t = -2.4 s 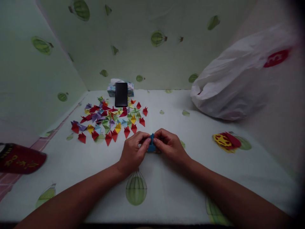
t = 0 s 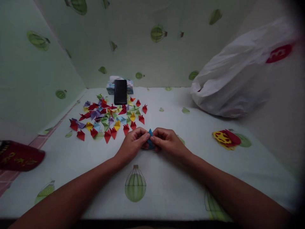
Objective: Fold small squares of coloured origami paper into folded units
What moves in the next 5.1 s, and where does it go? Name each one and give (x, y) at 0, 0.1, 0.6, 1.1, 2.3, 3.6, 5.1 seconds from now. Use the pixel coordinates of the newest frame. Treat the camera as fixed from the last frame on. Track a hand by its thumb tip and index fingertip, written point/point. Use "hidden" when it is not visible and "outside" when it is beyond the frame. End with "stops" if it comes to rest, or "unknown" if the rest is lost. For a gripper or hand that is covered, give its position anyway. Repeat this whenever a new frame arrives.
left hand: (152, 134)/(149, 138) (153, 135)/(150, 139) (152, 136)/(148, 139) (150, 137)/(149, 135) (149, 136)/(150, 136) (154, 136)/(150, 140) (156, 142)/(152, 147)

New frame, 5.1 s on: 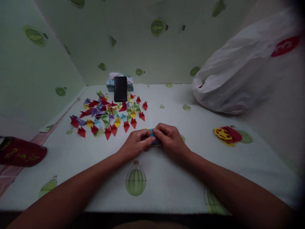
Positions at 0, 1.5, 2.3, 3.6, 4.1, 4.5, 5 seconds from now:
left hand: (156, 138)/(152, 143) (151, 134)/(149, 141) (150, 132)/(147, 140) (154, 138)/(151, 143) (153, 132)/(149, 131) (152, 133)/(146, 129) (152, 133)/(146, 129)
right hand: (152, 131)/(157, 139) (154, 129)/(156, 139) (149, 137)/(154, 145) (150, 133)/(157, 140) (152, 129)/(154, 133) stops

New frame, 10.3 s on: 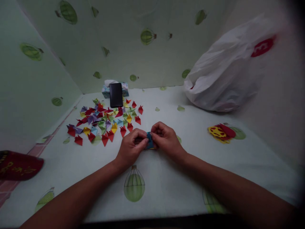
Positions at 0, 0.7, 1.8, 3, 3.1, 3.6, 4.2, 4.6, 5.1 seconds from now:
blue origami paper piece: (149, 138) (145, 136) (145, 137) (148, 137) (147, 137) (144, 131) (142, 131) (144, 133) (144, 133)
left hand: (148, 139)/(147, 140) (145, 137)/(144, 139) (141, 135)/(142, 139) (144, 138)/(145, 141) (144, 137)/(144, 141) (140, 131)/(138, 131) (142, 132)/(140, 133) stops
right hand: (150, 133)/(153, 134) (145, 137)/(149, 136) (147, 136)/(147, 138) (152, 135)/(151, 135) (152, 135)/(151, 135) (153, 132)/(152, 133) (150, 139)/(146, 139) (149, 138)/(146, 143) (148, 140)/(144, 144)

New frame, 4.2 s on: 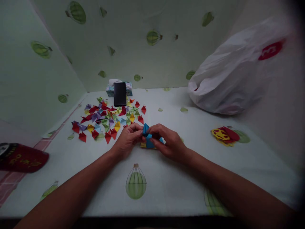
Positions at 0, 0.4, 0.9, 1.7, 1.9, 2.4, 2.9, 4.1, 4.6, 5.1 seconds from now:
blue origami paper piece: (146, 130) (147, 132) (148, 132) (150, 136) (150, 139) (152, 140) (152, 141) stops
left hand: (146, 131)/(143, 132) (147, 132)/(144, 133) (147, 131)/(144, 130) (148, 133)/(145, 134) (150, 135)/(146, 136) (151, 134)/(148, 138) (150, 134)/(148, 138) (149, 134)/(149, 139) (150, 137)/(148, 138) (150, 138)/(147, 138)
right hand: (153, 138)/(150, 138) (152, 137)/(149, 142) (151, 139)/(147, 143) (153, 130)/(155, 134) (150, 134)/(153, 136) (151, 135)/(153, 138) (150, 136)/(152, 138) stops

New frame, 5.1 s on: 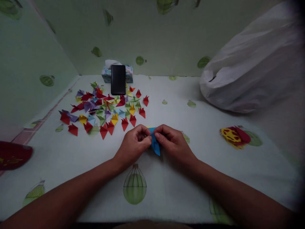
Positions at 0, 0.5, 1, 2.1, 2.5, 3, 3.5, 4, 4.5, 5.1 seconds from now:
left hand: (154, 137)/(150, 137) (154, 137)/(149, 135) (154, 137)/(150, 136) (151, 137)/(148, 133) (153, 137)/(150, 132) (154, 138)/(152, 138) (155, 134)/(152, 136) (157, 134)/(152, 137) (154, 130)/(152, 136) (155, 134)/(151, 135)

